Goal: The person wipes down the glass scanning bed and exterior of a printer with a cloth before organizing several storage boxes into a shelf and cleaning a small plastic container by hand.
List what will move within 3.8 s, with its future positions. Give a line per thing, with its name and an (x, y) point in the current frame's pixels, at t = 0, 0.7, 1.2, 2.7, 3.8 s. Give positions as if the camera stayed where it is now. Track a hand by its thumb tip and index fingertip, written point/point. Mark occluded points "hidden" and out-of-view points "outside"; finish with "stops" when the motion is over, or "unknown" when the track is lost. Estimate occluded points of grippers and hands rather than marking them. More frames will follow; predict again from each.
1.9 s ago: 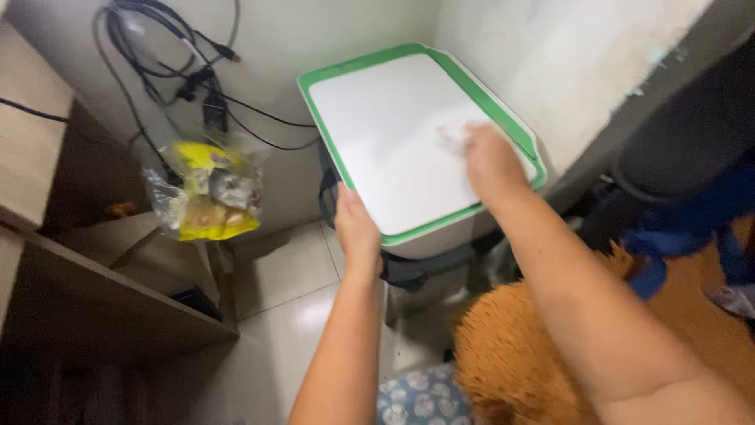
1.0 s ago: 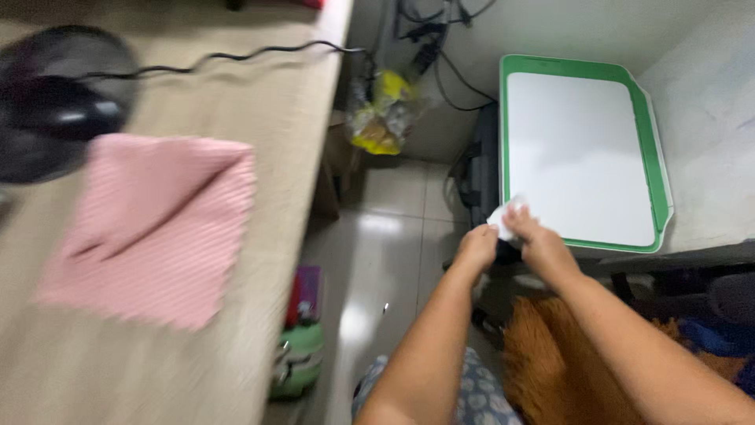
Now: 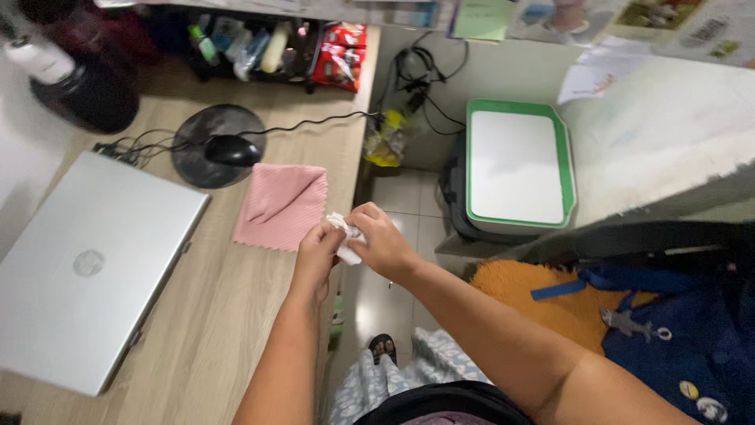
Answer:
crumpled white wipe: (347, 237) (346, 171) (333, 143) (338, 177) hidden
left hand: (339, 230)/(341, 232) (338, 198)/(339, 193) (330, 193)/(328, 185) (345, 192)/(336, 178) (464, 242)/(466, 239)
right hand: (348, 245)/(346, 224) (356, 177)/(346, 171) (346, 143)/(341, 145) (346, 192)/(338, 183) (531, 285)/(526, 270)

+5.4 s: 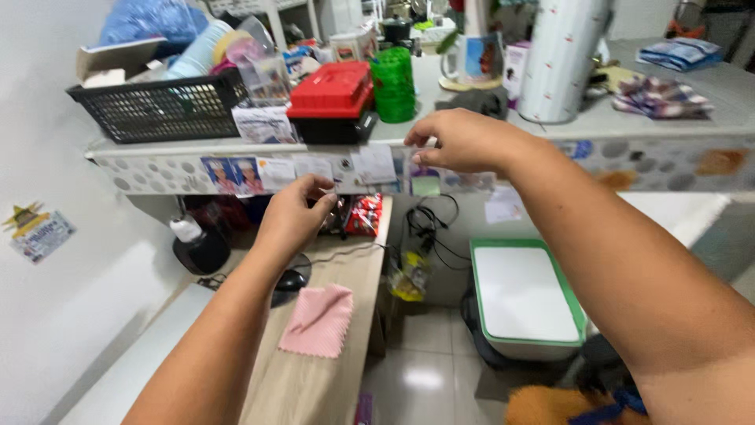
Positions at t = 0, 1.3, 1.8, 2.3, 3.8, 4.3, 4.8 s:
crumpled white wipe: hidden hidden (317, 157) (299, 155) hidden (417, 392) hidden
small red and black toolbox: (333, 102) hidden (344, 115) (327, 90) (443, 367) (414, 354) (407, 357)
left hand: (331, 199)/(327, 186) (290, 134)/(305, 147) (298, 88)/(324, 119) (266, 52)/(309, 68) (379, 363)/(379, 355) (410, 403)/(412, 391) (402, 387)/(393, 378)

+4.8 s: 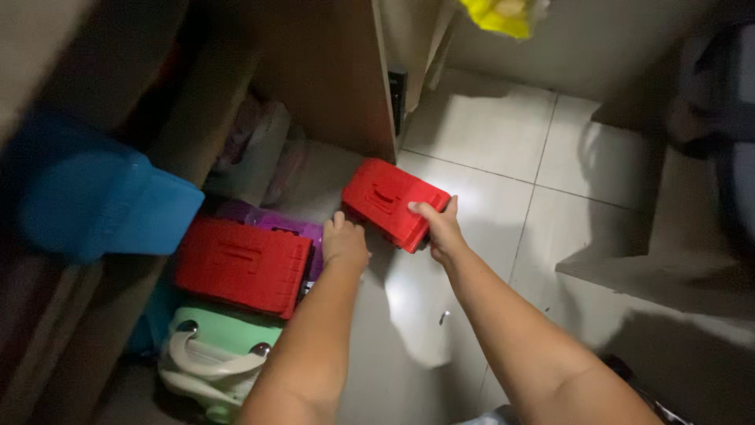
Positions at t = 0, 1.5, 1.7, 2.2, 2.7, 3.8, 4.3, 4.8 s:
small red and black toolbox: (394, 203) (329, 213) (321, 205) (317, 190) (317, 190) hidden hidden hidden
small red and black toolbox: (243, 264) (243, 264) (243, 264) (238, 259) (225, 259) (294, 203) (286, 215) (286, 215)
left hand: (369, 252)/(356, 229) (365, 263)/(360, 236) (373, 263)/(359, 230) (220, 248)/(181, 237) (205, 254)/(164, 269) (309, 296)/(279, 258) (307, 294)/(299, 267) (596, 374)/(705, 278)
right hand: (415, 204)/(442, 195) (369, 220)/(376, 212) (355, 218)/(363, 216) (327, 206)/(346, 198) (253, 266)/(292, 231) (354, 201)/(352, 187) (338, 228)/(339, 232) unknown

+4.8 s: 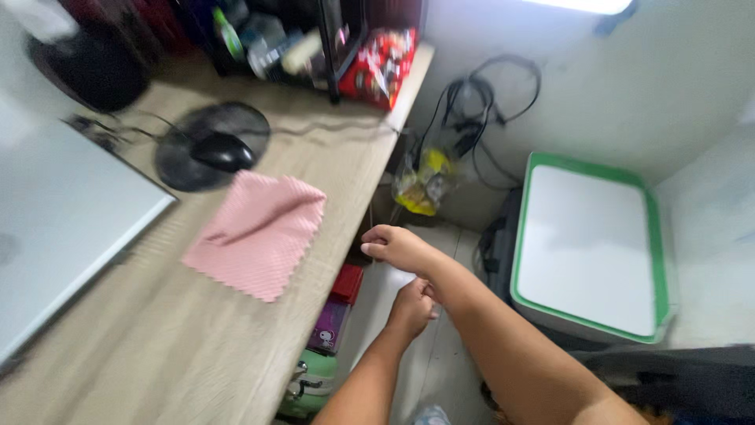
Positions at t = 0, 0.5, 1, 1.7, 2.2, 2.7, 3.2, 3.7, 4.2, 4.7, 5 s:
left hand: (425, 296)/(438, 283) (368, 182)/(374, 191) unknown
right hand: (364, 249)/(364, 241) (329, 110)/(337, 82) unknown

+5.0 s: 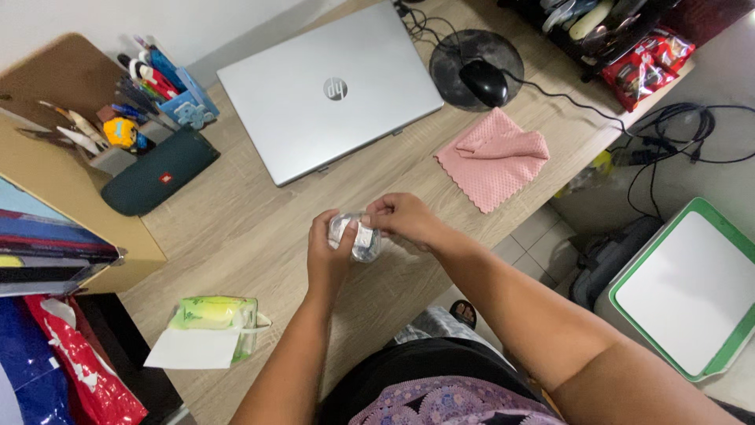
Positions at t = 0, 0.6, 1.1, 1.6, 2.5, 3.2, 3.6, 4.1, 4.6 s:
crumpled white wipe: hidden (337, 243) (342, 247) (350, 254) stops
clear plastic container with green label: (355, 236) (360, 230) (370, 213) (419, 210) (456, 225) (466, 222) (460, 218) stops
left hand: (352, 224)/(336, 212) (329, 221)/(338, 204) (392, 248)/(362, 193) (432, 228)/(385, 165) (461, 223)/(409, 168) (453, 203)/(424, 165) (458, 213)/(411, 159) (451, 208)/(411, 160) (441, 205)/(414, 161)
right hand: (367, 219)/(369, 213) (352, 262)/(365, 198) (364, 219)/(388, 172) (422, 205)/(412, 164) (470, 206)/(441, 171) (471, 215)/(449, 167) (478, 203)/(447, 164) (470, 210)/(446, 168) (475, 215)/(446, 169)

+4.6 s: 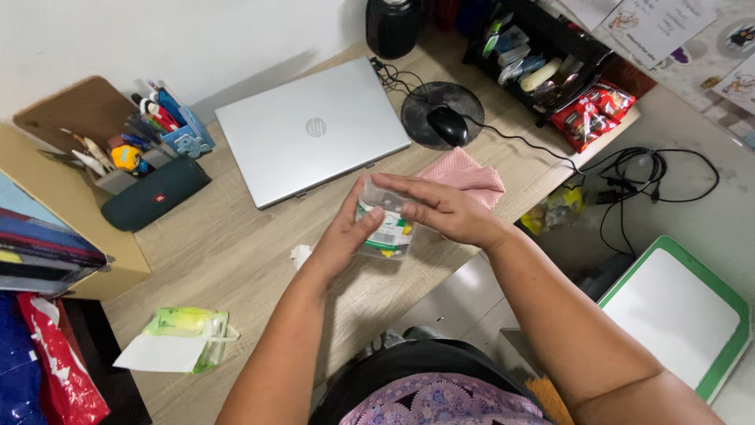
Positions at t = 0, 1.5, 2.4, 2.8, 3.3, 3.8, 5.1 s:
clear plastic container with green label: (385, 221) (397, 217) (401, 216) (392, 213) (393, 213) (393, 228) (364, 203)
left hand: (379, 211)/(364, 178) (388, 204)/(371, 166) (377, 196)/(371, 172) (406, 229)/(362, 167) (417, 241)/(371, 173) (413, 243)/(371, 178) (345, 196)/(345, 196)
right hand: (400, 214)/(377, 178) (415, 211)/(393, 177) (404, 204)/(391, 179) (398, 212)/(390, 179) (399, 214)/(384, 178) (396, 203)/(381, 186) (437, 191)/(441, 178)

